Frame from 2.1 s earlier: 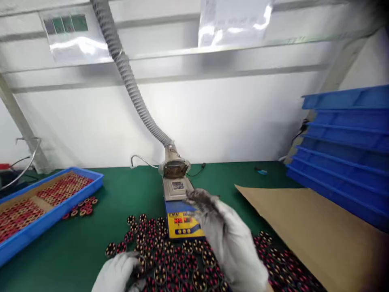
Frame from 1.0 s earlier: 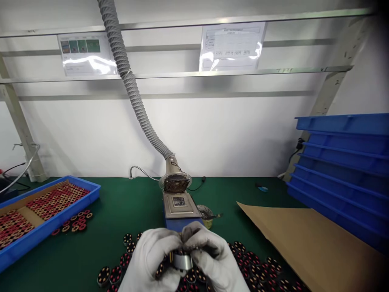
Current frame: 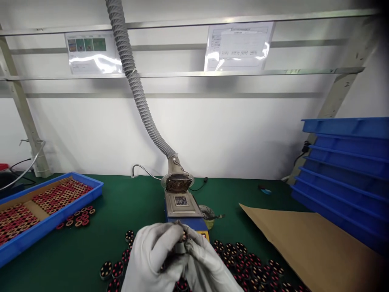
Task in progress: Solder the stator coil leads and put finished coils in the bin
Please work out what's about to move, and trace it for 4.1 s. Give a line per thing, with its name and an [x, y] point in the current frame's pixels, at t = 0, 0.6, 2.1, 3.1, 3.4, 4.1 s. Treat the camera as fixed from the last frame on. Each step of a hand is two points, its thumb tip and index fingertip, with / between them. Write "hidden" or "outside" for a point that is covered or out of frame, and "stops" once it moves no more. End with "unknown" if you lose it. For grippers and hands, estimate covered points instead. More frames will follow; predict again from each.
stator coil with copper windings and metal ring: [182, 241] [176, 243] [174, 245] [172, 251] [176, 250] [170, 248]
left hand: [174, 250]/[178, 229] [174, 255]/[177, 234] [183, 266]/[177, 234] [155, 241]/[157, 242] [160, 245]/[164, 236] [154, 232]/[160, 229]
right hand: [191, 247]/[180, 227] [186, 244]/[180, 233] [185, 239]/[173, 235] [184, 251]/[174, 230] [189, 249]/[177, 230] [171, 258]/[176, 251]

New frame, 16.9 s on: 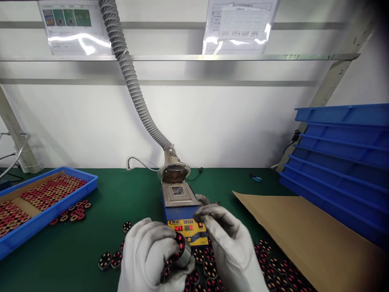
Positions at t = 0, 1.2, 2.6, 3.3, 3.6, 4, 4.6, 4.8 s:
stator coil with red windings and metal ring: [178, 245] [165, 234] [162, 241] [161, 238] [163, 232] [159, 237] stops
left hand: [186, 259]/[178, 250] [164, 242]/[165, 224] [156, 248]/[159, 230] [153, 237]/[160, 231] [149, 233]/[151, 218] [139, 229]/[142, 225] [158, 236]/[161, 231] [137, 230]/[140, 230]
right hand: [203, 217]/[199, 214] [174, 236]/[165, 220] [167, 238]/[159, 229] [160, 236]/[156, 220] [171, 235]/[163, 218] [163, 242]/[158, 224] [165, 239]/[161, 223] [170, 239]/[163, 221]

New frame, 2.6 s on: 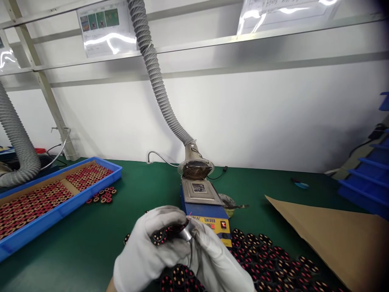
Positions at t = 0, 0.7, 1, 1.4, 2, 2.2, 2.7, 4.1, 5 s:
stator coil with red windings and metal ring: [187, 230] [185, 228] [187, 222] [183, 227] [184, 227] [183, 227] [189, 228] [199, 220] [188, 233]
left hand: [180, 236]/[183, 220] [177, 225]/[184, 221] [173, 221]/[175, 208] [164, 216]/[167, 213] [183, 226]/[186, 221] [163, 216]/[166, 217] [187, 234]/[189, 225] [169, 222]/[164, 203] [171, 218]/[167, 211]
right hand: [192, 228]/[184, 219] [184, 226]/[180, 211] [196, 227]/[187, 210] [187, 232]/[181, 215] [191, 229]/[186, 214] [195, 230]/[188, 213] [196, 224]/[186, 217] [192, 229]/[202, 210] [184, 242]/[195, 237]

